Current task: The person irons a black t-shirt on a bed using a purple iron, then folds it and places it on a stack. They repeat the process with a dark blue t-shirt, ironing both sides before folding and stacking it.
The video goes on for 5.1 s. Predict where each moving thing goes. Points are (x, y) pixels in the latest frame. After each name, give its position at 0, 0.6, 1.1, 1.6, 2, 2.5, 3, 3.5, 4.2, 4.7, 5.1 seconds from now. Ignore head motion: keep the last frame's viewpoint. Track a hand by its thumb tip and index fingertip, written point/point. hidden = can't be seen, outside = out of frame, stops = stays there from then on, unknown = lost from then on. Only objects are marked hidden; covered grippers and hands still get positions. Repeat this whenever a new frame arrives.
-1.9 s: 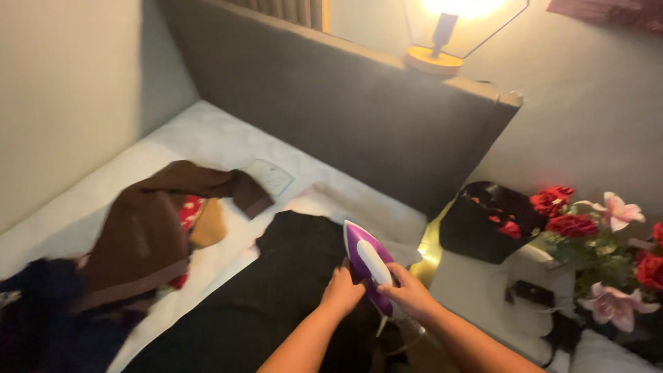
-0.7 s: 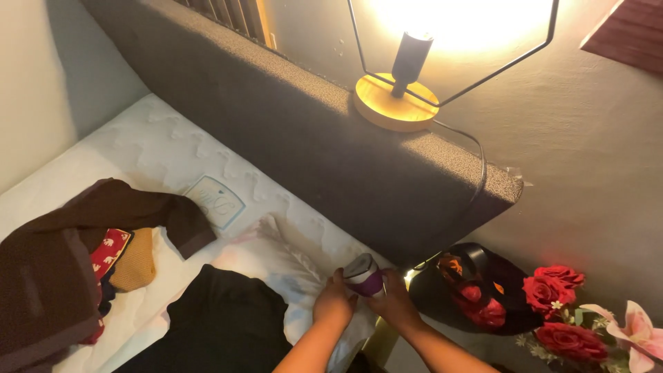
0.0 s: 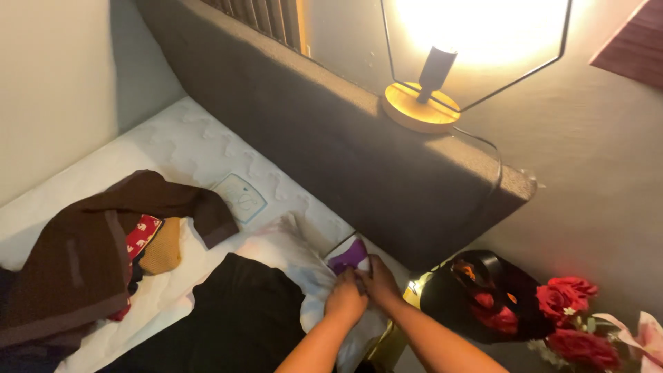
black t-shirt: (233, 321) (233, 321) (229, 351) (250, 354) (257, 355) (227, 223) (239, 309) (237, 322) (231, 316) (246, 309) (257, 297)
left hand: (363, 291)/(350, 266) (353, 292)/(341, 275) (265, 318)/(256, 306) (222, 327)/(209, 308) (203, 349)/(209, 329) (5, 359)/outside outside (287, 358)/(278, 342) (241, 323)/(235, 310) outside outside
right hand: (357, 270)/(365, 258) (357, 279)/(363, 263) (293, 289)/(301, 262) (268, 303)/(272, 295) (234, 327)/(230, 308) (227, 224)/(216, 193) (328, 328)/(320, 305) (336, 318)/(334, 317) (326, 271)/(328, 251) (232, 367)/(227, 359) (244, 333)/(249, 328)

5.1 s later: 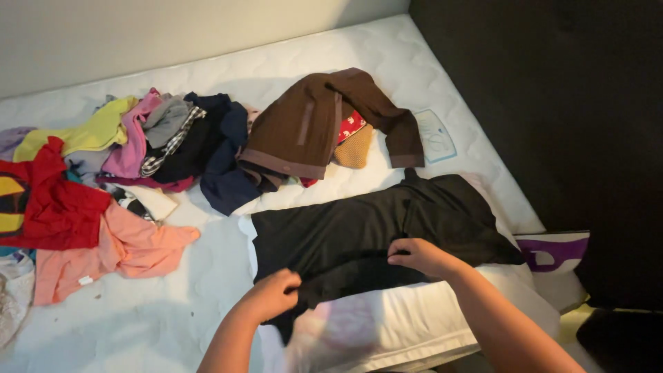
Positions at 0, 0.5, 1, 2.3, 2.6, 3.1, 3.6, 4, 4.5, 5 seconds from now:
black t-shirt: (368, 238) (366, 233) (366, 233) (356, 240) (362, 242) (368, 242) (378, 240) (380, 241) (380, 245) (389, 245)
left hand: (299, 296)/(296, 291) (269, 267)/(269, 262) (257, 256)/(254, 265) (359, 295)/(371, 272) (405, 244)/(394, 244) (391, 280)/(388, 261) (276, 278)/(254, 274) (263, 292)/(240, 287) (309, 237)/(298, 222) (324, 217)/(322, 210)
right hand: (391, 261)/(391, 259) (384, 230)/(381, 217) (355, 235)/(355, 224) (486, 262)/(468, 239) (438, 230)/(437, 209) (424, 263)/(419, 249) (353, 310)/(345, 290) (341, 286)/(337, 264) (350, 240)/(346, 227) (347, 216)/(333, 198)

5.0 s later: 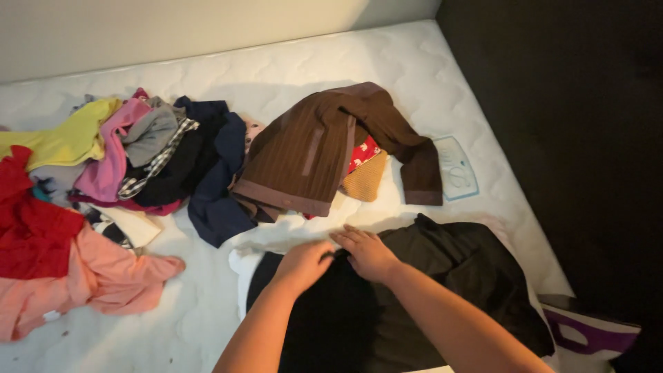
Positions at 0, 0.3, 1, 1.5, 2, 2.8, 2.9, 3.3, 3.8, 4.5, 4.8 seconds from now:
black t-shirt: (399, 300) (391, 308) (393, 317) (396, 317) (396, 323) (363, 315) (361, 313) (362, 321) (362, 325) (383, 314) (389, 312)
left hand: (327, 260)/(325, 251) (300, 288)/(296, 278) (306, 345)/(304, 323) (392, 268)/(378, 269) (431, 277)/(425, 264) (429, 328)/(432, 312) (429, 313)/(425, 299) (435, 311)/(432, 293) (425, 312)/(419, 278) (360, 336)/(346, 300) (304, 337)/(288, 319)
right hand: (352, 259)/(338, 237) (385, 259)/(387, 247) (438, 329)/(434, 315) (451, 253)/(450, 246) (441, 255)/(425, 231) (476, 300)/(478, 294) (478, 293)/(481, 289) (480, 265)/(492, 256) (473, 261)/(478, 250) (382, 354)/(378, 314) (360, 368)/(342, 339)

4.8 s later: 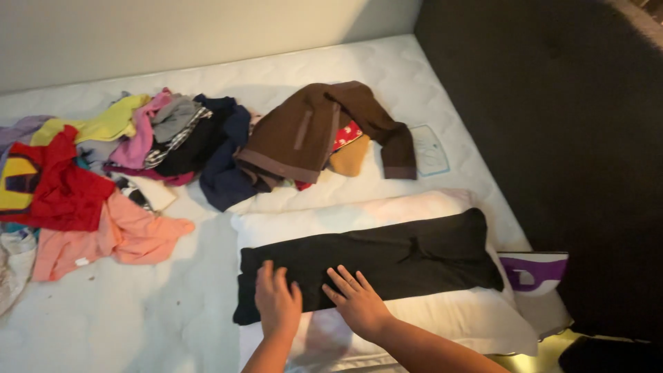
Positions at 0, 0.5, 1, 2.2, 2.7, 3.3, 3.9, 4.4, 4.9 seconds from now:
black t-shirt: (368, 264) (379, 265) (373, 260) (405, 258) (410, 259) (428, 252) (467, 253) (456, 277) outside
left hand: (295, 285)/(282, 269) (263, 281)/(244, 276) (266, 274)/(257, 277) (335, 284)/(336, 262) (337, 277)/(326, 263) (385, 265)/(367, 251) (465, 291)/(465, 268) (405, 264)/(410, 255) (486, 348)/(493, 334)
right hand: (341, 308)/(327, 285) (316, 311)/(310, 285) (318, 319)/(306, 293) (360, 278)/(357, 249) (373, 280)/(373, 258) (461, 242)/(456, 235) (468, 257)/(440, 254) (478, 276)/(444, 266) outside/(526, 361)

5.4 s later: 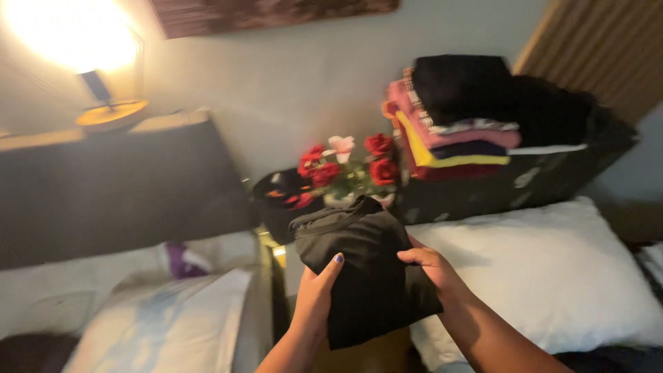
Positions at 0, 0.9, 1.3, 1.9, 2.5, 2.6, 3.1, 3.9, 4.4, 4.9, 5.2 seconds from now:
black t-shirt: (365, 271) (462, 44) (435, 92) (443, 62) (446, 73) (446, 73) (446, 73) hidden hidden hidden hidden
left hand: (337, 257)/(333, 240) (422, 50)/(411, 32) (394, 73)/(366, 49) (444, 126)/(432, 83) (411, 148)/(406, 106) (398, 157)/(391, 115) (272, 243)/(239, 210) outside outside outside outside
right hand: (399, 256)/(382, 227) (511, 37)/(482, 19) (465, 82)/(465, 60) (457, 109)/(452, 79) (424, 139)/(418, 104) (409, 148)/(403, 112) (272, 242)/(250, 205) outside outside outside outside

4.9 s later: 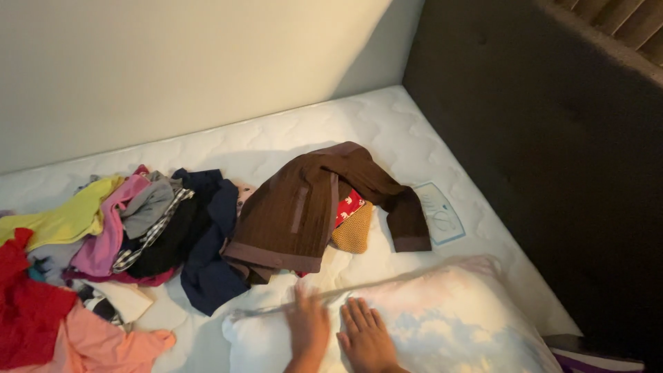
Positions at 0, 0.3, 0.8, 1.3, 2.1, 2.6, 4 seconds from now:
dark blue t-shirt: (212, 254) (216, 248) (231, 244) (237, 255) (234, 251) (320, 320) hidden
left hand: (326, 312)/(314, 290) (276, 289)/(259, 276) (307, 338)/(295, 315) (305, 327)/(299, 309) (281, 319)/(272, 303) outside/(268, 334) outside
right hand: (340, 334)/(346, 306) (316, 328)/(319, 299) (317, 333)/(322, 295) (306, 350)/(301, 322) (307, 338)/(314, 300) (381, 283)/(375, 280) unknown

